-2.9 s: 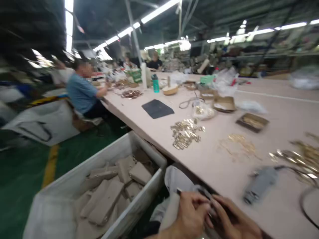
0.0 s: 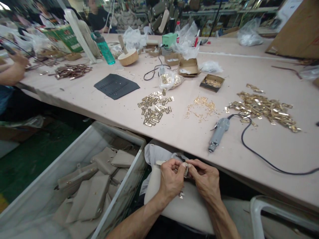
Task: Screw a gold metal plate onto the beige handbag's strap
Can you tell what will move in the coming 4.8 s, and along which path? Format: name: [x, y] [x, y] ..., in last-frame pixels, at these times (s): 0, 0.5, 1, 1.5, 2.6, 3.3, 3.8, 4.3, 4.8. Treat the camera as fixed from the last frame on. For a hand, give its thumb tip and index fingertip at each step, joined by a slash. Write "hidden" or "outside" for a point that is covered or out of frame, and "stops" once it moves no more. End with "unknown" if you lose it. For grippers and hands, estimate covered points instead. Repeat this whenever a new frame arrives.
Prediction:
beige handbag: [180, 204] [179, 203] [179, 203] [180, 205] [154, 179] [151, 182] [149, 181] [150, 183] [150, 185]
left hand: [186, 163]/[185, 169] [184, 162]/[183, 168] [183, 165]/[184, 167] [188, 170]/[183, 167] [187, 167]/[183, 167] [180, 170]/[178, 167] stops
right hand: [189, 165]/[186, 162] [186, 162]/[185, 161] [186, 161]/[186, 159] [188, 162]/[188, 159] [182, 156]/[183, 154] [159, 115]/[155, 116] [162, 117]/[161, 117] [165, 119]/[161, 118] [165, 119]/[161, 119]

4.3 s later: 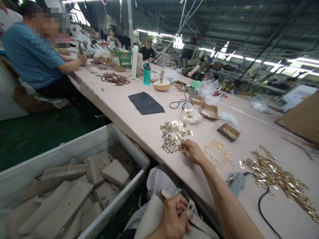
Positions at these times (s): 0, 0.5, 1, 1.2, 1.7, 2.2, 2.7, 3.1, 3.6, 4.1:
beige handbag: [157, 219] [157, 222] [157, 219] [157, 221] outside outside outside outside outside outside
gold metal plate: hidden hidden [180, 148] [179, 153] [179, 155] [200, 202] [196, 206] [196, 207] [196, 210] [194, 210]
left hand: [193, 213]/[189, 210] [193, 215]/[189, 211] [192, 216]/[189, 211] [193, 215]/[189, 211] [194, 209]/[189, 206] [195, 206]/[197, 207] [199, 209]/[202, 213] [199, 211]/[202, 212] [196, 212]/[201, 208] [197, 218]/[198, 209]
right hand: [185, 151]/[182, 148] [185, 151]/[181, 149] [183, 150]/[182, 149] [183, 154]/[182, 155] [184, 154]/[183, 154] [203, 202]/[203, 196] [200, 204]/[198, 201] stops

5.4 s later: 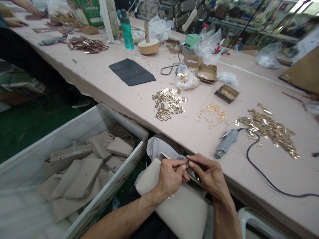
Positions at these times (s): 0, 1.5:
beige handbag: [177, 204] [187, 188]
left hand: [188, 166]/[192, 165] [194, 162]/[193, 170]
right hand: [190, 163]/[187, 158] [225, 139]/[234, 140]

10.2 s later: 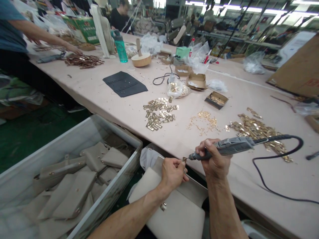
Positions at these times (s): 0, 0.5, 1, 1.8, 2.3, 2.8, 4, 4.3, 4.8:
beige handbag: [172, 207] [172, 207] [173, 207] [173, 207] [173, 207] [173, 208] [172, 209] [173, 210] [180, 192]
grey electric screwdriver: [223, 148] [223, 148] [223, 147] [226, 150] [228, 152] [227, 152] [206, 141] [255, 135] [250, 136]
right hand: [207, 142]/[209, 147] [205, 142]/[208, 147] [205, 142]/[207, 148] [209, 143]/[211, 149] [212, 144]/[214, 150] [208, 144]/[211, 150] [187, 149]/[190, 150] [249, 130]/[242, 131] [253, 126]/[252, 130]

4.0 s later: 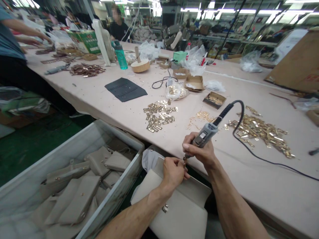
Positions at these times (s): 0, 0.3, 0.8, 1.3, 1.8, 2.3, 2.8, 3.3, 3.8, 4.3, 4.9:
beige handbag: [173, 207] [175, 208] [181, 190] [184, 184] [183, 183] [183, 184] [183, 185] [182, 186] [182, 186] [182, 187] [179, 191]
grey electric screwdriver: [202, 139] [247, 130] [248, 133] [242, 131] [239, 130] [240, 130] [242, 132] stops
left hand: [183, 162]/[188, 169] [183, 162]/[188, 168] [190, 161]/[187, 165] [190, 160]/[187, 165] [189, 159]/[187, 165] [189, 160]/[187, 164] [188, 160]/[187, 165] [189, 160]/[187, 165] [191, 160]/[188, 165] [189, 160]/[188, 165] [187, 162]/[188, 166]
right hand: [185, 147]/[188, 148] [242, 126]/[235, 128] [250, 123]/[250, 127] [242, 120]/[241, 125] [238, 120]/[236, 124] [239, 121]/[238, 124] [241, 122]/[240, 126] unknown

